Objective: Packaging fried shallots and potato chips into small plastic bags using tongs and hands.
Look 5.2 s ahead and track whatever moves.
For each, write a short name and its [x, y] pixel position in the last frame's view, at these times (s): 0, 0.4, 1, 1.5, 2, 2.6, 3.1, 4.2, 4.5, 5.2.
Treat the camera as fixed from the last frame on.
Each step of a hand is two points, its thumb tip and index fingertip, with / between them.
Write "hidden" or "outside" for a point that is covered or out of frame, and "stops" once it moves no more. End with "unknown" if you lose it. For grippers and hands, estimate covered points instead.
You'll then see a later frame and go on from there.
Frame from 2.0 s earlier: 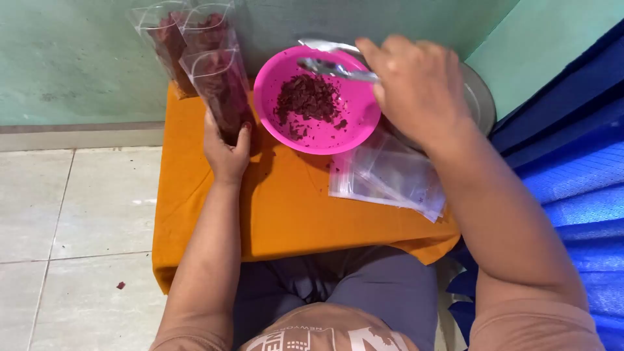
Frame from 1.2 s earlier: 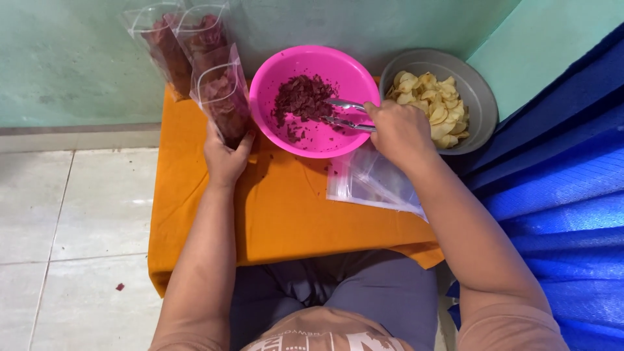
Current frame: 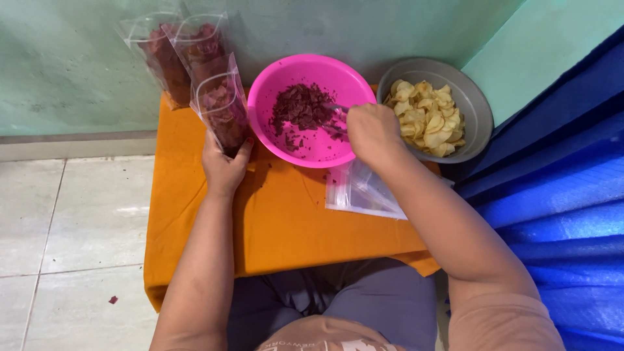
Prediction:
metal tongs: [339, 119] [334, 113] [336, 110] [342, 118] [342, 97] [291, 102] [359, 117] [361, 169] [358, 168] [367, 154]
plastic pouch of dark red chips: [223, 109] [221, 109] [222, 109] [228, 114] [247, 122] [242, 126] [224, 119] [226, 83] [243, 61] [243, 68]
left hand: [254, 141]/[231, 131] [253, 141]/[231, 129] [253, 141]/[231, 129] [255, 144]/[226, 123] [241, 142]/[219, 118] [238, 142]/[217, 118] [246, 146]/[214, 123] [245, 122]/[230, 113] [244, 103]/[238, 92] [232, 112]/[230, 111]
right hand: [360, 125]/[360, 127] [351, 116]/[350, 114] [353, 113]/[352, 114] [360, 129]/[362, 129] [385, 120]/[378, 107] [332, 95]/[318, 91] [379, 139]/[370, 107] [356, 187]/[375, 167] [357, 186]/[371, 165] [366, 177]/[383, 150]

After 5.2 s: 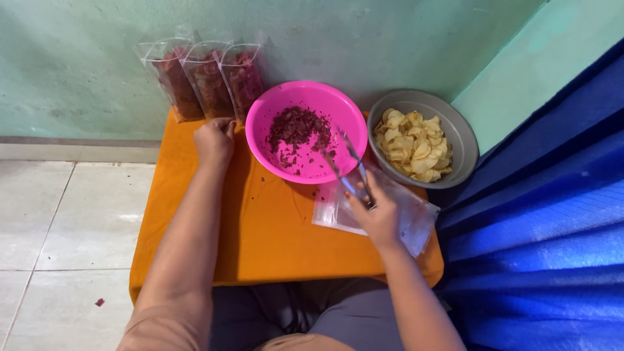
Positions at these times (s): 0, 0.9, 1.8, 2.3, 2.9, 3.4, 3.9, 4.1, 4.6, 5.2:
metal tongs: [351, 173] [406, 199] [426, 211] [393, 207] [380, 214] [379, 214] [353, 231] [342, 237] [311, 241] [307, 230]
clear plastic zip pouch: hidden hidden [339, 234] [246, 234] [254, 229] [243, 217] [244, 214] [243, 212] [256, 216] [250, 215]
left hand: [231, 125]/[230, 124] [285, 192]/[278, 186] [303, 192]/[304, 195] [293, 260]/[290, 264] [289, 270]/[299, 199] [278, 244]/[296, 191] [285, 225]/[284, 191] [287, 225]/[286, 193] [296, 239]/[314, 226] [300, 233]/[299, 201]
right hand: [349, 195]/[367, 170] [396, 227]/[417, 209] [409, 241]/[433, 221] [378, 238]/[391, 224] [368, 240]/[391, 220] [368, 241]/[390, 222] [358, 256]/[363, 237] [356, 261]/[354, 241] [321, 259]/[316, 236] [323, 260]/[319, 237]

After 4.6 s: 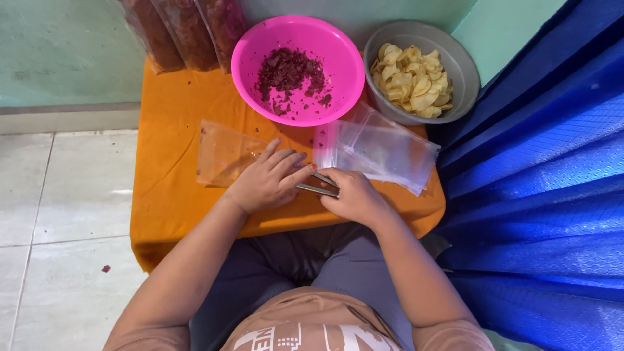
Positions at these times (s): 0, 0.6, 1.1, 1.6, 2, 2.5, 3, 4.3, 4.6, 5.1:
metal tongs: [312, 181] [307, 173] [284, 166] [266, 145] [266, 142] stops
clear plastic zip pouch: [253, 160] [247, 160] [257, 155] [244, 134] [244, 126] stops
left hand: [297, 181]/[314, 164] [301, 175]/[296, 140] [300, 174]/[318, 158] [289, 159]/[304, 148] [175, 110]/[177, 98] [194, 104]/[193, 104] [188, 107]/[200, 114] [181, 105]/[188, 121] [192, 118]/[195, 124] [190, 118]/[197, 124]
right hand: [325, 198]/[318, 177] [326, 200]/[320, 179] [310, 188]/[312, 179] [297, 171]/[300, 167] [292, 167]/[288, 140] stops

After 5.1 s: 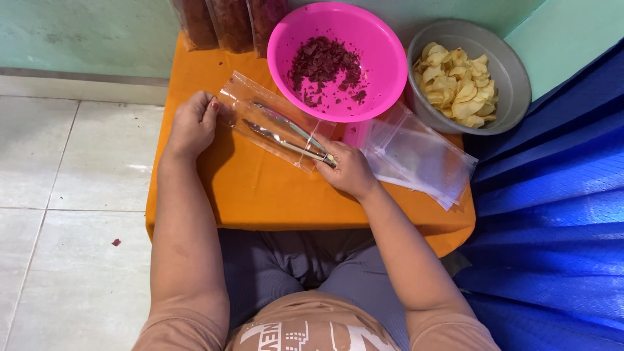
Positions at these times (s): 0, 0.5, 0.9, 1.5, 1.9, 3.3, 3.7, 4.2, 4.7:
metal tongs: [290, 135] [291, 134] [289, 134] [292, 136] [301, 153] [423, 159] [475, 105] [470, 108] [439, 125]
clear plastic zip pouch: [274, 122] [274, 121] [272, 121] [273, 125] [264, 134] [261, 133] [257, 130] stops
left hand: [217, 104]/[223, 111] [211, 105]/[215, 108] [218, 109]/[219, 114] [229, 114]/[228, 81] [281, 175]/[305, 116] [311, 143]/[300, 113] [309, 140]/[297, 110] [309, 138]/[293, 108] [303, 137]/[287, 104]
right hand: [318, 166]/[314, 136] [317, 165]/[314, 134] [318, 166]/[313, 134] [318, 167]/[313, 136] [316, 173]/[308, 141] [442, 182]/[451, 157] [478, 128]/[502, 121] [484, 130]/[495, 124] [453, 165]/[459, 146]

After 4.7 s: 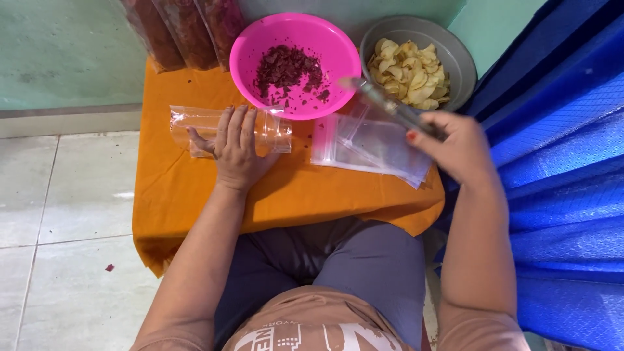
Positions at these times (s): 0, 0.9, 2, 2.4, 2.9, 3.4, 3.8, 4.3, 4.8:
metal tongs: [395, 108] [367, 124] [431, 85] [377, 140] [334, 146] [419, 75] [414, 72] [380, 126] [306, 147]
right hand: [412, 142]/[415, 124] [376, 154]/[384, 129] [443, 111]/[452, 98] [402, 170]/[403, 147] [353, 170]/[353, 147] [436, 91]/[439, 78] [440, 88]/[436, 82] [409, 155]/[411, 137] [327, 162]/[320, 143]

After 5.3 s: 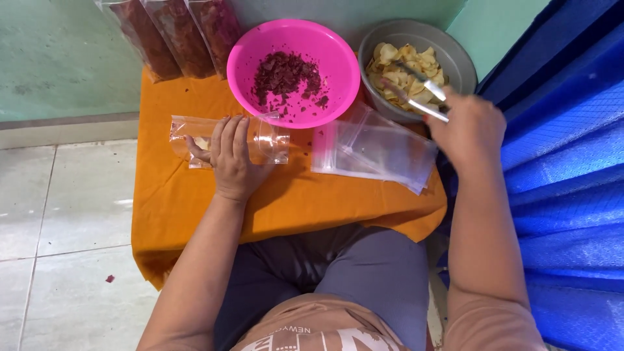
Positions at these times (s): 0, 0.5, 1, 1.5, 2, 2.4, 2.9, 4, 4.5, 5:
metal tongs: [419, 93] [421, 61] [414, 60] [408, 71] [394, 77] [413, 79] [376, 148] [340, 132] [349, 139] [431, 74]
clear plastic zip pouch: [230, 140] [230, 141] [231, 141] [231, 142] [230, 142] [230, 142] [230, 142] [182, 108] [229, 135] [250, 131]
left hand: [268, 144]/[249, 117] [282, 142]/[246, 117] [284, 145]/[247, 118] [283, 144]/[247, 118] [269, 147]/[249, 119] [269, 146]/[248, 118] [269, 147]/[247, 118] [210, 98]/[152, 68] [247, 153]/[213, 97] [272, 187]/[246, 120]
right hand: [435, 118]/[444, 97] [448, 61]/[449, 58] [437, 61]/[441, 58] [428, 93]/[434, 87] [405, 94]/[417, 94] [423, 103]/[430, 97] [399, 175]/[399, 155] [359, 171]/[360, 130] [369, 177]/[370, 148] [444, 108]/[455, 82]

